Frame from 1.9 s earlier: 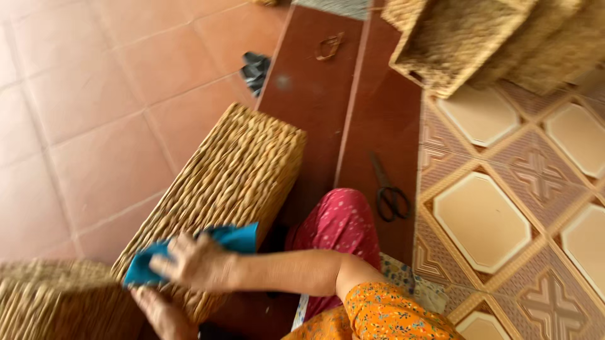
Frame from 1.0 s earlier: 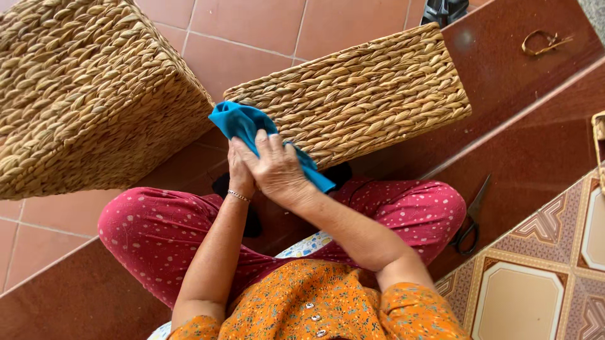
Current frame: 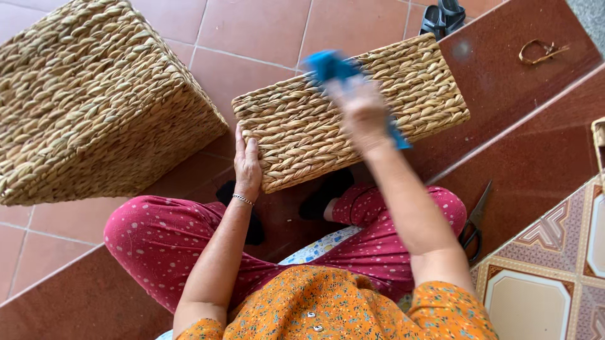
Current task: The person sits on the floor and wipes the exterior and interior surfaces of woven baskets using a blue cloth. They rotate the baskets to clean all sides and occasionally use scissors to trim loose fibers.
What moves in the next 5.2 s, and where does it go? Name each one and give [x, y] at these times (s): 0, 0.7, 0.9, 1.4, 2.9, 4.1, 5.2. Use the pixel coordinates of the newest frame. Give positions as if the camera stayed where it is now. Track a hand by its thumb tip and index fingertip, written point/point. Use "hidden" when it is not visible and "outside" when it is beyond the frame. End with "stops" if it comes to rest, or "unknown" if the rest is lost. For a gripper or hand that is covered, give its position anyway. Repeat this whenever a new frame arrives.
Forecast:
blue cloth: [340, 76] [263, 147] [419, 89] [261, 163] [324, 104] [468, 136] [443, 109]
small rectangular woven basket: [350, 113] [360, 97] [345, 112] [346, 104] [350, 114] [354, 95] [342, 96]
left hand: [252, 143]/[240, 125] [251, 136]/[247, 122] [244, 138]/[237, 122] [241, 137]/[235, 121] [247, 148]/[236, 130] [286, 159]/[261, 121] [306, 171]/[302, 155]
right hand: [353, 96]/[337, 85] [282, 171]/[258, 154] [419, 114]/[414, 95] [267, 189]/[250, 171] [324, 134]/[329, 136] [474, 117]/[478, 101] [436, 119]/[444, 90]

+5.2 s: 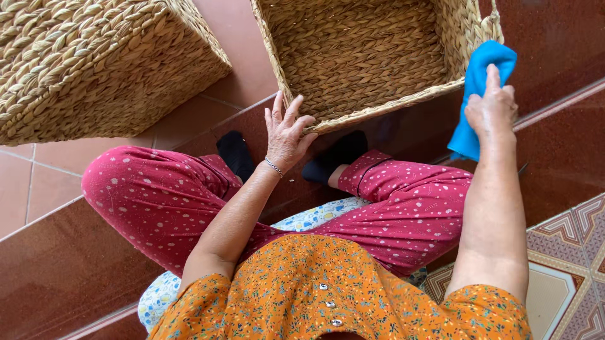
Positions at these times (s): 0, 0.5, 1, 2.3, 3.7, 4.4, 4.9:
blue cloth: [482, 83] [343, 108] [439, 78] [340, 116] [411, 96] [271, 81] outside
small rectangular woven basket: [369, 52] [370, 52] [379, 50] [374, 47] [367, 43] [364, 31] [355, 30]
left hand: [315, 137]/[313, 119] [307, 131]/[309, 126] [310, 127]/[309, 122] [317, 136]/[313, 133] [311, 140]/[311, 130] [315, 131]/[284, 110] [297, 121]/[279, 110]
right hand: [471, 93]/[489, 60] [352, 135]/[341, 108] [432, 98]/[442, 66] [343, 143]/[336, 117] [406, 115]/[406, 103] [289, 94]/[263, 87] outside

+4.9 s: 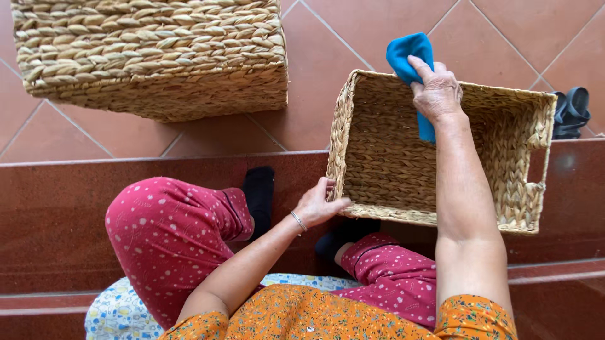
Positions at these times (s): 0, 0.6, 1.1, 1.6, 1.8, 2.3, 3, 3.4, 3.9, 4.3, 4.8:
blue cloth: [412, 64] [402, 52] [345, 66] [510, 82] [430, 73] [493, 81] [559, 185] [526, 208] [532, 177] [504, 174] [483, 250]
small rectangular woven basket: [437, 151] [443, 139] [435, 150] [424, 154] [423, 155] [425, 156] [421, 148] [420, 153] [400, 154] [398, 156] [416, 152]
left hand: [347, 202]/[331, 178] [344, 104]/[340, 91] [336, 108]/[330, 98] [336, 117]/[329, 96] [334, 117]/[327, 99] [336, 121]/[327, 101] [428, 79]/[420, 84] [426, 83]/[422, 89] [414, 90]/[412, 87] [413, 92]/[413, 89] [351, 224]/[352, 201]
right hand: [416, 86]/[410, 58] [405, 78]/[397, 52] [351, 86]/[338, 69] [509, 103]/[508, 79] [420, 94]/[415, 81] [487, 96]/[489, 75] [557, 190]/[578, 176] [521, 215]/[542, 204] [529, 184]/[545, 172] [494, 180]/[513, 163] [492, 244]/[507, 234]

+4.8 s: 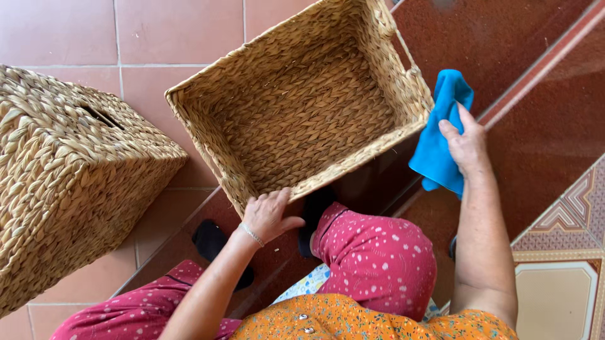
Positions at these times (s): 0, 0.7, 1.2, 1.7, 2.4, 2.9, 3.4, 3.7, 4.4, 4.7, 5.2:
blue cloth: [441, 134] [503, 143] [392, 130] [217, 259] [204, 311] [409, 89] [344, 136] [322, 149] [434, 79] [219, 268] [454, 82]
small rectangular woven basket: [301, 106] [318, 198] [293, 187] [300, 140] [326, 155] [335, 186] [310, 147] [307, 153] [293, 164] [294, 146] [288, 177]
left hand: [297, 216]/[285, 195] [215, 225]/[218, 223] [187, 224]/[123, 219] [267, 256]/[233, 224] [282, 256]/[237, 249] [299, 295]/[234, 252] [274, 258]/[219, 220] [261, 253]/[205, 212] [275, 256]/[211, 236] [259, 240]/[197, 237] [263, 260]/[197, 264]
right hand: [442, 123]/[453, 99] [489, 166]/[526, 144] [392, 156]/[398, 127] [258, 262]/[234, 260] [231, 313]/[202, 317] [408, 118]/[412, 88] [365, 160]/[365, 153] [342, 178]/[324, 158] [432, 112]/[430, 83] [249, 284]/[213, 280] [455, 107]/[446, 74]

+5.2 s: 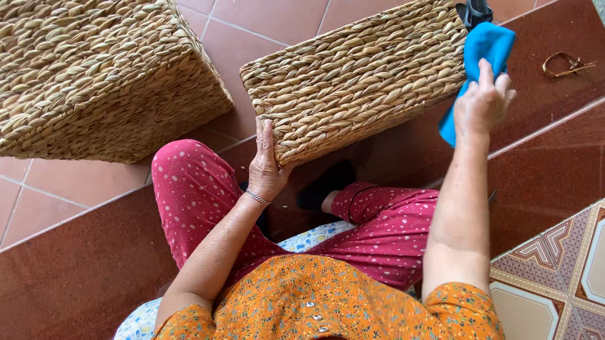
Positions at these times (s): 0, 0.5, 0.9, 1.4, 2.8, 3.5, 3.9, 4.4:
blue cloth: [482, 61] [269, 97] [503, 51] [468, 122] [466, 79] [448, 53] [298, 107] [462, 119]
small rectangular woven basket: [359, 80] [371, 71] [363, 80] [362, 83] [368, 95] [369, 98] [372, 93] [360, 104]
left hand: [296, 160]/[263, 121] [294, 158]/[260, 126] [298, 172]/[260, 135] [286, 161]/[275, 138] [289, 132]/[272, 118] [291, 131]/[279, 114] [282, 129]/[277, 116] [279, 130]/[275, 118]
right hand: [477, 81]/[479, 54] [285, 120]/[267, 112] [506, 72]/[511, 45] [471, 108]/[480, 79] [451, 95]/[454, 75] [443, 76]/[443, 52] [314, 134]/[300, 113] [440, 144]/[459, 115]

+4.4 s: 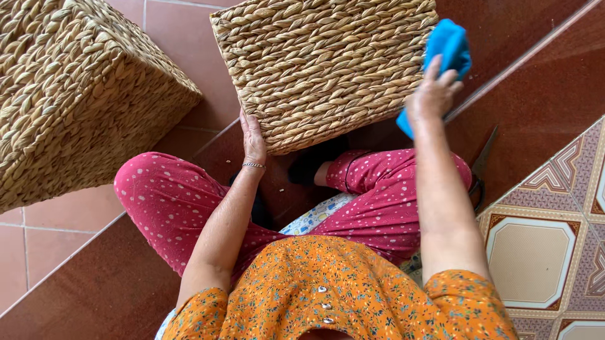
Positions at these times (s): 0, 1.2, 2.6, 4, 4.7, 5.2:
blue cloth: [444, 57] [267, 127] [455, 63] outside [260, 87] [435, 21]
small rectangular woven basket: [329, 66] [333, 53] [325, 55] [341, 60] [340, 53] [341, 58]
left hand: [249, 116]/[243, 103] [242, 124]/[255, 119] [288, 141]/[242, 106] [227, 89]/[208, 73] [218, 86]/[209, 71] [222, 84]/[213, 73]
right hand: [425, 90]/[441, 52] [288, 150]/[270, 136] [460, 54]/[467, 35] [419, 13]/outside [286, 123]/[261, 112] [408, 56]/[404, 38]

